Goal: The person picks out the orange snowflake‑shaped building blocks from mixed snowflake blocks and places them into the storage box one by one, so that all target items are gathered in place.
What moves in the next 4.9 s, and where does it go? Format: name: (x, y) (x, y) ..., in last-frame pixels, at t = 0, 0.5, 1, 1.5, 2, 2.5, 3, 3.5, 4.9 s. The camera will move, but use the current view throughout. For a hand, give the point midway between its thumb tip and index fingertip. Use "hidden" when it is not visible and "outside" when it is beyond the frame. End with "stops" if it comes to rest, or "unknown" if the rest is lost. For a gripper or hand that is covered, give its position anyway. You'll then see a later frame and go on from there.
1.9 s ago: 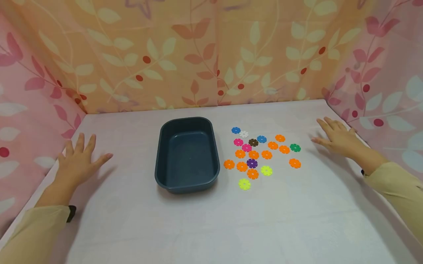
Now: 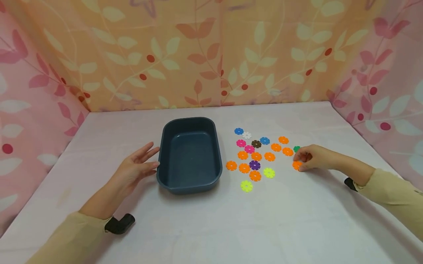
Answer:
orange snowflake block: (298, 166) (297, 166) (283, 160) (260, 153) (243, 149) (230, 147) (219, 146) (206, 146) (179, 165)
right hand: (296, 167) (296, 165) (282, 157) (260, 149) (243, 146) (229, 144) (217, 142) (204, 141) (175, 161)

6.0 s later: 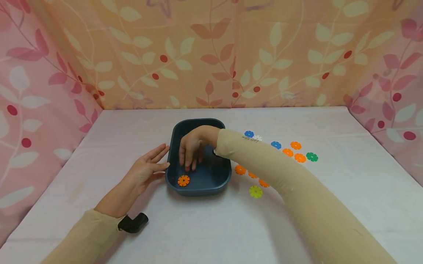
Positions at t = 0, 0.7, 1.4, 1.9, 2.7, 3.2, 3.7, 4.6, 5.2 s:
orange snowflake block: (241, 169) (241, 169) (241, 169) (241, 169) (241, 169) (241, 170) (242, 169) (245, 162) (227, 155)
right hand: (182, 167) (195, 146) (225, 145) (238, 152) (239, 169) (239, 170) (240, 171) (242, 158) (224, 149)

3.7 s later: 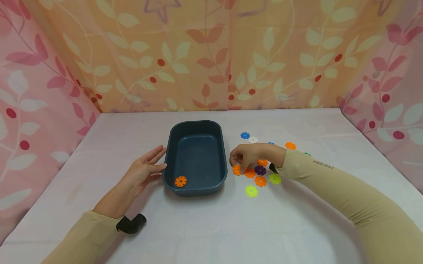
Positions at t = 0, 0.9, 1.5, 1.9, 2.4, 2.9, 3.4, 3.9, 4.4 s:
orange snowflake block: (237, 169) (241, 162) (223, 154) (206, 164) (196, 179) (194, 180) stops
right hand: (236, 171) (238, 158) (219, 149) (201, 156) (191, 172) (190, 174) (189, 174) (187, 170) (186, 160)

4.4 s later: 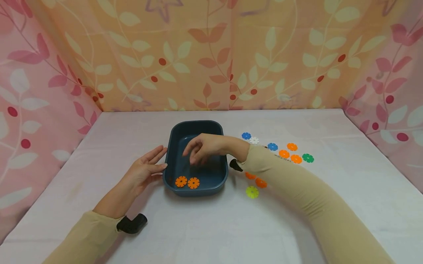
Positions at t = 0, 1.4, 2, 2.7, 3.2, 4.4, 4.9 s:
right hand: (187, 160) (233, 151) (248, 163) (250, 175) (250, 176) (253, 172) (253, 168)

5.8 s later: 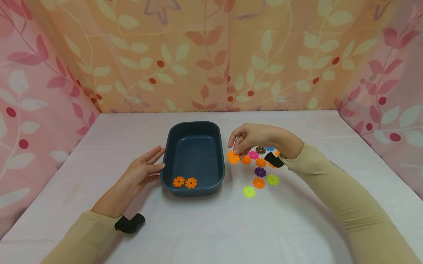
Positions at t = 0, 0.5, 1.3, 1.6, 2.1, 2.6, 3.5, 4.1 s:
orange snowflake block: (233, 156) (217, 157) (202, 171) (202, 175) (205, 179) stops
right hand: (232, 151) (215, 151) (198, 165) (197, 169) (198, 174) (199, 174) (199, 174) (195, 167)

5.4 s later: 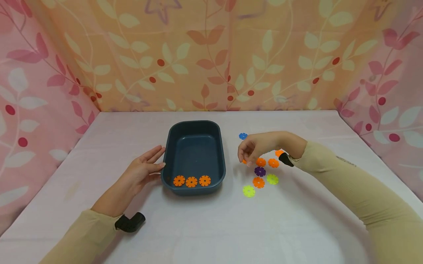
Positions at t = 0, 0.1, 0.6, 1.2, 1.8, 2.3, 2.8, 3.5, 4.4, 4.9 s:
orange snowflake block: (258, 183) (258, 183) (258, 183) (258, 182) (260, 181) (259, 179) (254, 169) (233, 155) (207, 149) (192, 154)
right hand: (245, 165) (248, 168) (256, 180) (257, 185) (259, 180) (258, 178) (254, 168) (231, 152) (207, 144) (191, 150)

